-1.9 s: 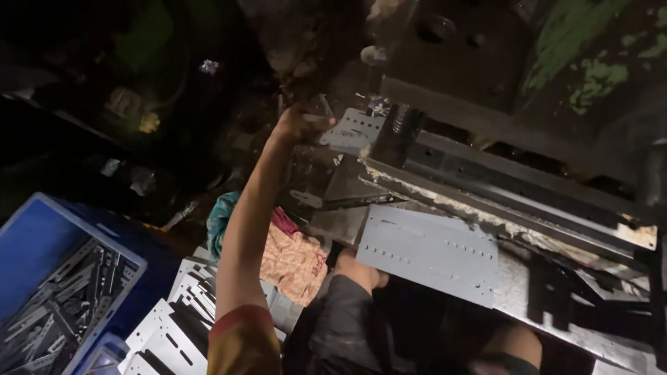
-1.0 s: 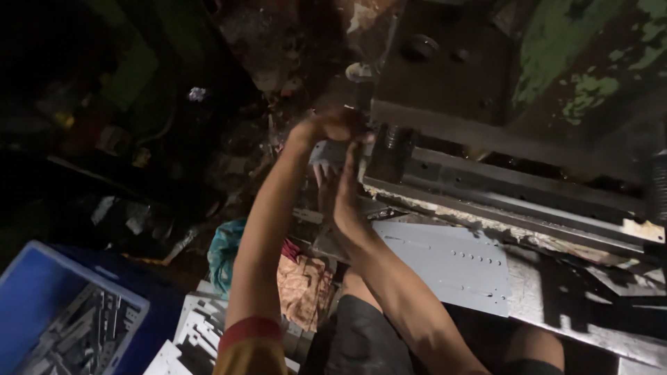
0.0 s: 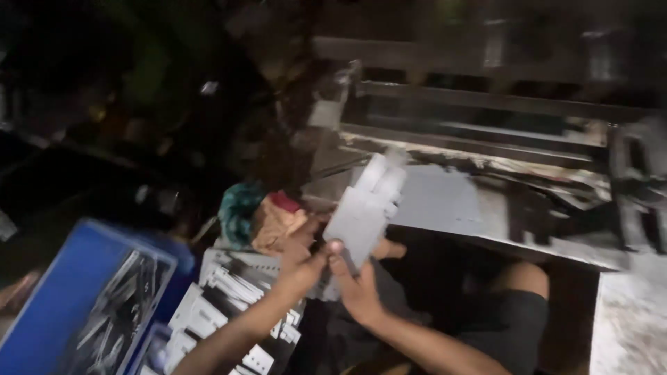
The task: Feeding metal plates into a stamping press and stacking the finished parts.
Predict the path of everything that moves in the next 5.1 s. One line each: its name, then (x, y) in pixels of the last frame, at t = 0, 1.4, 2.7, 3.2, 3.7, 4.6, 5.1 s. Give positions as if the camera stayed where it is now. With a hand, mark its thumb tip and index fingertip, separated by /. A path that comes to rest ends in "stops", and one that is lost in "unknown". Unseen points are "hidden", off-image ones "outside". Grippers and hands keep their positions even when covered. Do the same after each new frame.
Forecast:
stack of slotted grey metal strips: (362, 217) (577, 169) (561, 180) (551, 173) (557, 152) (552, 176) (561, 164)
left hand: (340, 244)/(338, 220) (592, 212)/(609, 113) (535, 170)/(566, 153) (545, 178)/(583, 152) (531, 174)/(565, 158) (522, 162)/(551, 152) (546, 150)/(571, 137)
right hand: (335, 259)/(334, 245) (520, 199)/(563, 166) (512, 197)/(529, 177) (491, 195)/(513, 170) (496, 188)/(519, 161) (506, 201)/(512, 172) (505, 191)/(512, 168)

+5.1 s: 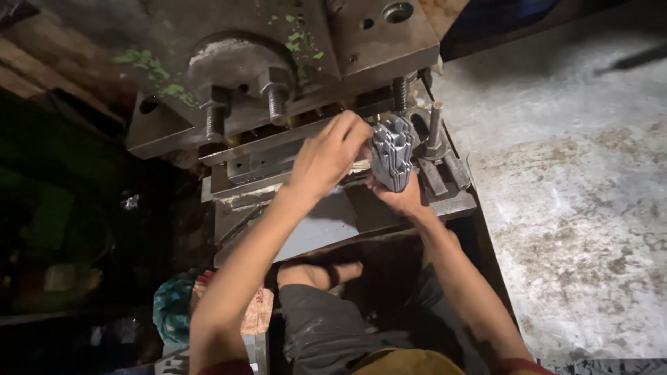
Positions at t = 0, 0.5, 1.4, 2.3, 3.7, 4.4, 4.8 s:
stack of slotted grey metal strips: (392, 155) (386, 159) (387, 161) (390, 162) (383, 161) (380, 163) (383, 159)
left hand: (361, 155)/(365, 141) (386, 174)/(365, 116) (384, 170)/(381, 136) (373, 179)/(366, 134) (395, 174)/(379, 129) (388, 169)/(379, 128) (400, 176)/(389, 125)
right hand: (376, 189)/(372, 169) (364, 197)/(380, 148) (374, 193)/(382, 159) (378, 193)/(385, 153) (370, 198)/(381, 156) (375, 185)/(386, 155) (363, 198)/(376, 154)

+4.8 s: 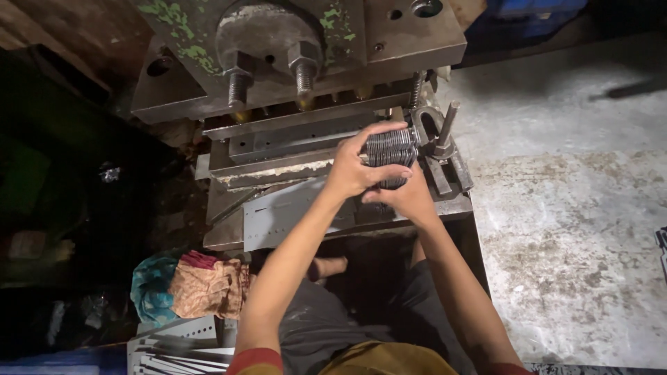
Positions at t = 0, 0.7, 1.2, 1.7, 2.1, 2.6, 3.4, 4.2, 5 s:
stack of slotted grey metal strips: (390, 157) (386, 165) (385, 160) (379, 160) (391, 156) (406, 246) (419, 286) (634, 334) (652, 332)
left hand: (406, 175)/(399, 124) (399, 171)/(402, 135) (403, 175)/(405, 131) (402, 176)/(374, 93) (413, 180)/(402, 124) (385, 205)/(396, 169) (420, 321)/(408, 304) (551, 302)/(574, 306) (590, 356)/(635, 324)
right hand: (365, 195)/(381, 153) (384, 181)/(399, 145) (361, 197)/(374, 165) (364, 192)/(378, 162) (372, 192)/(378, 173) (414, 279)/(389, 248) (382, 325)/(393, 312) (458, 327)/(462, 333) (469, 347)/(478, 351)

